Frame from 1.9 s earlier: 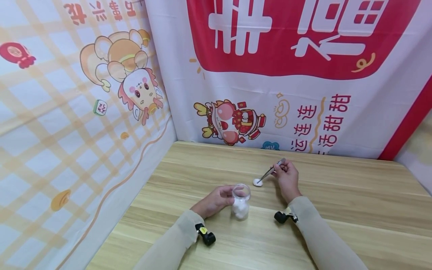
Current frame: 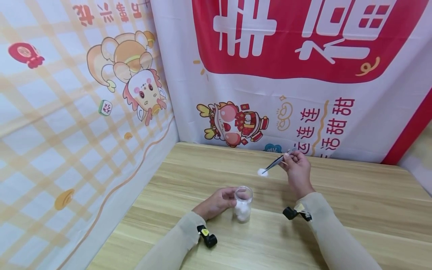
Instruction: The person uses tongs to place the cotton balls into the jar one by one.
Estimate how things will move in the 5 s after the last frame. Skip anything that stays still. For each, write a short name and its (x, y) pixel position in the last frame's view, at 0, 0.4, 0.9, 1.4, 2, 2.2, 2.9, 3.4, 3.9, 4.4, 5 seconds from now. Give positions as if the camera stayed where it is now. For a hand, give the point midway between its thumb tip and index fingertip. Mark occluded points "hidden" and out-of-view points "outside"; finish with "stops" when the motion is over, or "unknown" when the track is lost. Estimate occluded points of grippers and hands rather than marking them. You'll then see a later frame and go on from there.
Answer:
metal tweezers: (277, 161) (275, 162) (272, 165) (269, 165) (265, 166) (264, 166) (260, 173) (258, 175) stops
white cotton ball: (263, 173) (260, 173) (258, 176) (255, 177) (251, 179) (249, 181) (244, 191) (244, 193) (246, 194) (246, 194) (245, 202)
right hand: (283, 153) (280, 153) (278, 156) (275, 155) (271, 154) (268, 155) (262, 162) stops

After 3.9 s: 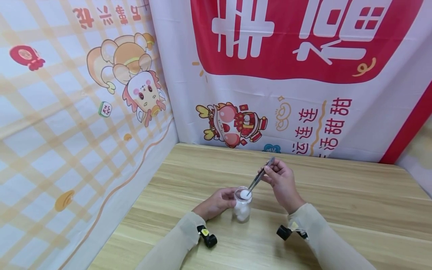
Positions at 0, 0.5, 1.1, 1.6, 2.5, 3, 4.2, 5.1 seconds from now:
metal tweezers: (261, 175) (262, 174) (260, 176) (264, 174) (273, 179) (281, 185) (287, 197) (292, 206)
right hand: (262, 164) (263, 163) (262, 164) (266, 162) (275, 165) (280, 172) (283, 184) (286, 196)

